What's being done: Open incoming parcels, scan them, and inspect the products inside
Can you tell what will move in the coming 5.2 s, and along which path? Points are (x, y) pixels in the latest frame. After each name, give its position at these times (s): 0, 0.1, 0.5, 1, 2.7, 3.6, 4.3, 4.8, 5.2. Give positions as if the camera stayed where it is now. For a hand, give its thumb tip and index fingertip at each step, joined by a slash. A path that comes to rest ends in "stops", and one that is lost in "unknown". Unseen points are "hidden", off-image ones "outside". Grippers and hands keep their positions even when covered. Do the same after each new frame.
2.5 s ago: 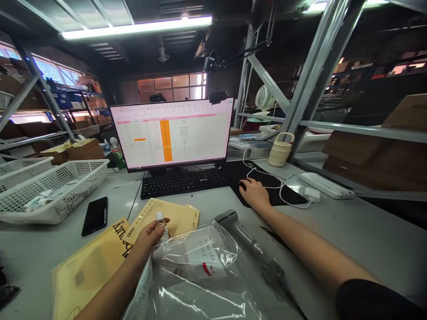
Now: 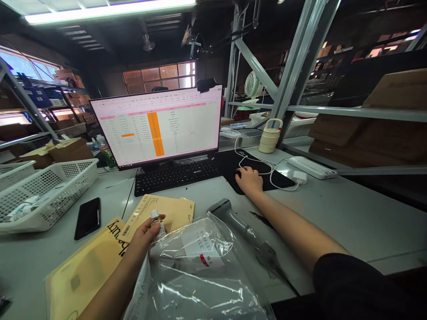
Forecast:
tan cardboard envelope with red strip: (168, 212) (168, 212) (168, 212) (168, 212) hidden (182, 224) (208, 315) (197, 312) outside
clear plastic bag with grey garment: hidden hidden hidden (194, 272) outside outside hidden hidden hidden
small bottle with white cap: hidden hidden hidden (157, 225) (173, 285) outside hidden hidden hidden

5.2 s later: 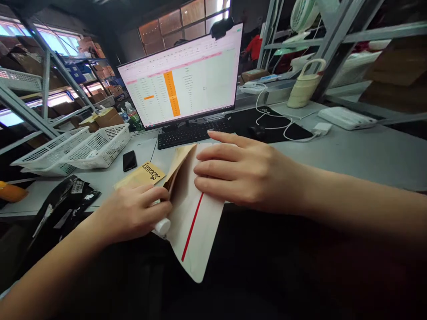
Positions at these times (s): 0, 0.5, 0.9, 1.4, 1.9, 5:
tan cardboard envelope with red strip: (187, 200) (184, 199) (188, 180) (194, 171) (183, 168) (193, 166)
clear plastic bag with grey garment: hidden hidden hidden (193, 225) (184, 221) (201, 252)
small bottle with white cap: (161, 227) (155, 221) (184, 214) (188, 208) (193, 201) (205, 204)
left hand: (159, 204)/(166, 208) (161, 206)/(162, 206) (183, 202)/(183, 203) (197, 195)/(194, 200) (188, 187)/(189, 191) (195, 198)/(201, 199)
right hand: (207, 181)/(201, 185) (204, 177)/(198, 185) (206, 191)/(213, 190) (210, 181)/(216, 190) (218, 173)/(210, 177) (236, 157)/(231, 166)

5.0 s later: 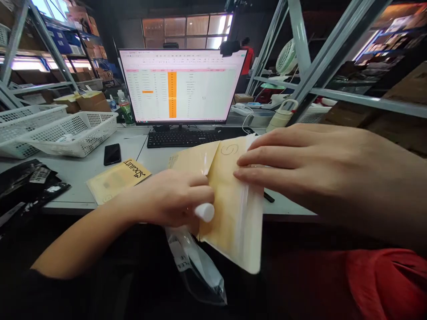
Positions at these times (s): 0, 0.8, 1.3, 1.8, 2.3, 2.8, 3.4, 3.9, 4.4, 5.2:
tan cardboard envelope with red strip: (204, 173) (215, 144) (186, 147) (161, 173) stops
yellow 'Sbeauty' pouch: (117, 180) (117, 180) (117, 180) (117, 180) (115, 178) (109, 175) (146, 191) (150, 194) (160, 176) (165, 224)
clear plastic bag with grey garment: (197, 265) (214, 229) (194, 213) (96, 240) (102, 240) (103, 234) (141, 248) (150, 249) (158, 260) (152, 267)
small bottle with white cap: (203, 212) (194, 151) (186, 159) (91, 215) (103, 213) (66, 233) (101, 208) (102, 204) (122, 213) (132, 212)
left hand: (193, 205)/(199, 207) (192, 165)/(197, 161) (182, 168)/(192, 151) (93, 216)/(97, 201) (102, 214)/(111, 203) (92, 214)/(75, 207) (122, 207)/(116, 198) (123, 199)/(116, 197) (125, 202)/(134, 194) (148, 216)/(145, 213)
right hand: (253, 172)/(239, 178) (226, 123)/(225, 136) (194, 168)/(195, 167) (187, 155)/(187, 150) (136, 194)/(123, 188) (117, 177)/(113, 174) (148, 184)/(146, 177) (160, 177)/(155, 174) (153, 209)/(142, 209) (164, 213)/(159, 194)

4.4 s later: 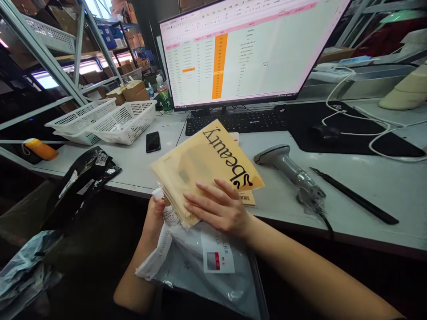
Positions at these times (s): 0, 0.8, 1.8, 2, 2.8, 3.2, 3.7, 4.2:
yellow 'Sbeauty' pouch: (204, 169) (208, 220) (211, 228) (211, 228) (199, 194) (207, 193) (210, 189) (214, 181)
clear plastic bag with grey garment: (204, 265) (196, 268) (173, 264) (173, 264) (201, 253) (206, 259) (205, 262) (207, 264)
small bottle with white cap: (164, 204) (173, 204) (173, 199) (173, 198) (155, 196) (158, 200) (161, 201) (168, 207)
left hand: (168, 195)/(175, 185) (190, 211)/(186, 207) (187, 206)/(186, 197) (187, 206)/(186, 198) (170, 194)/(165, 190) (172, 198)/(167, 194) (174, 201)/(170, 197) (180, 205)/(177, 212)
right hand: (197, 207)/(185, 205) (207, 210)/(200, 188) (207, 199)/(205, 201) (207, 200)/(205, 201) (228, 196)/(220, 183) (230, 192)/(226, 184) (237, 184)/(235, 174) (242, 163)/(242, 158)

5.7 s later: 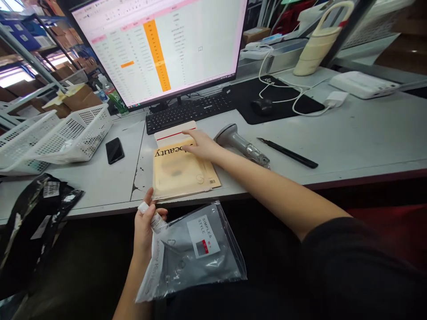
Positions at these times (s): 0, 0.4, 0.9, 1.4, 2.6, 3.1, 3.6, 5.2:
tan cardboard envelope with red strip: (177, 136) (177, 136) (177, 136) (177, 136) (176, 152) (170, 257) (171, 181) hidden
yellow 'Sbeauty' pouch: (181, 169) (176, 175) (169, 183) (177, 169) (162, 191) (164, 268) (177, 229) hidden
clear plastic bag with grey garment: (192, 253) (190, 258) (190, 272) (192, 266) (183, 252) (164, 266) (100, 313) (81, 259)
small bottle with white cap: (152, 218) (151, 224) (137, 244) (153, 232) (144, 234) (130, 240) (87, 258) (171, 274)
left hand: (156, 203)/(151, 190) (156, 213)/(156, 196) (145, 237)/(136, 208) (160, 221)/(157, 212) (156, 223)/(150, 225) unknown
right hand: (184, 147)/(182, 131) (195, 213)/(181, 180) (195, 195)/(181, 190) (193, 140)/(188, 143) (187, 181)/(193, 178) (194, 256)/(184, 248) (176, 187)/(149, 186) unknown

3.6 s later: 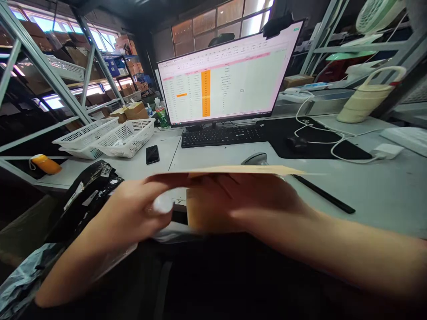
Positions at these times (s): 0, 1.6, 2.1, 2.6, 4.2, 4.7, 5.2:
tan cardboard envelope with red strip: (223, 172) (250, 200) (243, 200) (262, 191) (236, 169) (213, 148) (216, 163)
yellow 'Sbeauty' pouch: (210, 213) hidden (258, 250) (269, 241) (262, 226) (312, 157) (238, 79)
clear plastic bag with grey garment: (167, 235) (151, 209) (142, 213) hidden (172, 232) (172, 190) (175, 198)
small bottle with white cap: (162, 204) (203, 240) (205, 226) (200, 251) (211, 189) (202, 142) (206, 147)
left hand: (164, 201)/(184, 186) (194, 220)/(210, 219) (199, 212)/(214, 203) (196, 225)/(211, 224) (207, 184)/(214, 174) (204, 144)/(197, 144) (206, 149)/(201, 149)

